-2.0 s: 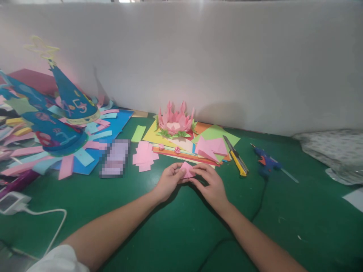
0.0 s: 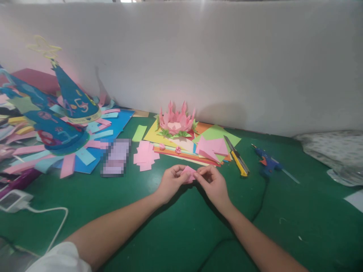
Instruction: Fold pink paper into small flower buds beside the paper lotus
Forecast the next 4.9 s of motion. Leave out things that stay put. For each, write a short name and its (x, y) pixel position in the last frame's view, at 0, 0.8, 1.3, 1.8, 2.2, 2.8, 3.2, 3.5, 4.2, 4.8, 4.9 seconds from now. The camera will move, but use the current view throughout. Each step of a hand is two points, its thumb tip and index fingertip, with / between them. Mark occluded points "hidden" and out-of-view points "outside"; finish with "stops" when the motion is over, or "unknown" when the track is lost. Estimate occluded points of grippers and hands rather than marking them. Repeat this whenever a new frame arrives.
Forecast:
small folded pink paper: (189, 175) (189, 176) (184, 169) (188, 170) stops
left hand: (192, 172)/(191, 171) (193, 173)/(187, 170) (187, 166)/(184, 161) (190, 169)/(187, 168) (191, 170)/(186, 170) (193, 173)/(188, 170) (189, 169)/(186, 169) (189, 169)/(186, 170) (192, 172)/(188, 168) stops
right hand: (196, 174)/(201, 176) (198, 173)/(199, 173) (194, 177)/(194, 174) (192, 177)/(193, 172) (195, 175)/(193, 171) (196, 174)/(195, 175) stops

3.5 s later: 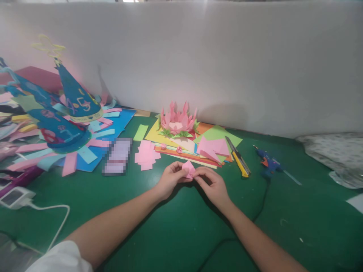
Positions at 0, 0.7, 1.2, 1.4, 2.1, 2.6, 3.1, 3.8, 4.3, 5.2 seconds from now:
left hand: (191, 169)/(187, 170) (194, 171)/(189, 168) (193, 171)/(189, 168) (194, 173)/(189, 169) (193, 173)/(186, 168) (197, 178)/(192, 172) (195, 174)/(190, 173) (194, 172)/(191, 173) (192, 170)/(191, 171) (194, 172)/(192, 172)
right hand: (196, 176)/(193, 177) (196, 176)/(195, 176) (194, 177)/(195, 177) (194, 177)/(196, 177) (201, 171)/(199, 170) (197, 174)/(198, 171) (197, 175)/(196, 176) (196, 175)/(193, 174) (196, 175)/(193, 173) (195, 172)/(196, 176)

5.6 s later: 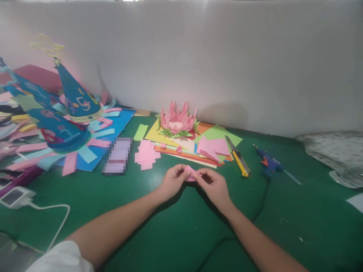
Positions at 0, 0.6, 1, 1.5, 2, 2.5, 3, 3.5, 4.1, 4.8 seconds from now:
left hand: (193, 171)/(192, 173) (192, 172)/(191, 171) (189, 167)/(194, 169) (191, 169)/(189, 167) (191, 169)/(190, 167) (192, 171)/(192, 169) (192, 172)/(192, 170) (197, 176)/(194, 171) (193, 175)/(190, 172) (190, 171)/(185, 164)

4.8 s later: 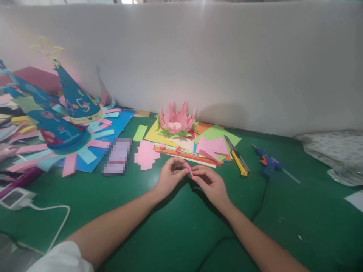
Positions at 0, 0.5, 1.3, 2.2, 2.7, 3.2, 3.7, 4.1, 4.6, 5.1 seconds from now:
left hand: (190, 170)/(184, 164) (190, 171)/(187, 166) (189, 172)/(188, 171) (192, 172)/(189, 172) (192, 173)/(191, 171) (193, 174)/(192, 172) (191, 172)/(188, 170) (190, 175)/(190, 173) stops
right hand: (194, 177)/(192, 175) (194, 177)/(192, 176) (194, 176)/(191, 172) (193, 177)/(191, 172) (193, 176)/(192, 172) (193, 177)/(194, 171) (196, 173)/(194, 171) (195, 174)/(194, 174) (195, 174)/(193, 164) (193, 175)/(193, 175)

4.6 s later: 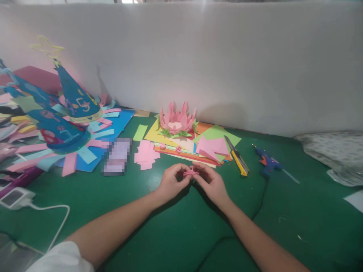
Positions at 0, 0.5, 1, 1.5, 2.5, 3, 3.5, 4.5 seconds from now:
small folded pink paper: (191, 173) (191, 173) (191, 175) (191, 181) (188, 176) (188, 172) stops
left hand: (190, 176)/(191, 174) (192, 175)/(191, 172) (193, 172)/(187, 168) (192, 173)/(190, 174) (192, 172)/(187, 174) (192, 172)/(184, 168) (192, 170)/(189, 169) (189, 167)/(186, 161)
right hand: (194, 174)/(193, 164) (193, 175)/(193, 175) (194, 173)/(192, 174) (192, 177)/(193, 181) (191, 176)/(196, 186) (191, 178)/(192, 186) (191, 176)/(194, 183) (194, 174)/(191, 175)

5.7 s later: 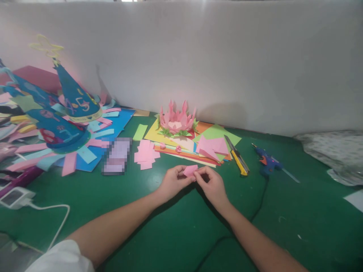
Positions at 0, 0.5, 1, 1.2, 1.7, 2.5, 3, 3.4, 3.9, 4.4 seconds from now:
small folded pink paper: (191, 172) (190, 173) (189, 171) (189, 172) (189, 179) (190, 173) stops
left hand: (197, 177)/(194, 170) (195, 174)/(193, 171) (192, 173)/(189, 168) (192, 173)/(188, 168) (191, 182)/(190, 169) (194, 176)/(192, 175) (193, 170)/(197, 173) (194, 173)/(197, 172) stops
right hand: (195, 172)/(197, 178) (194, 173)/(198, 177) (192, 176)/(195, 166) (191, 176)/(195, 168) (193, 175)/(190, 169) (194, 174)/(197, 174) (196, 171)/(199, 170) (195, 173)/(198, 172) stops

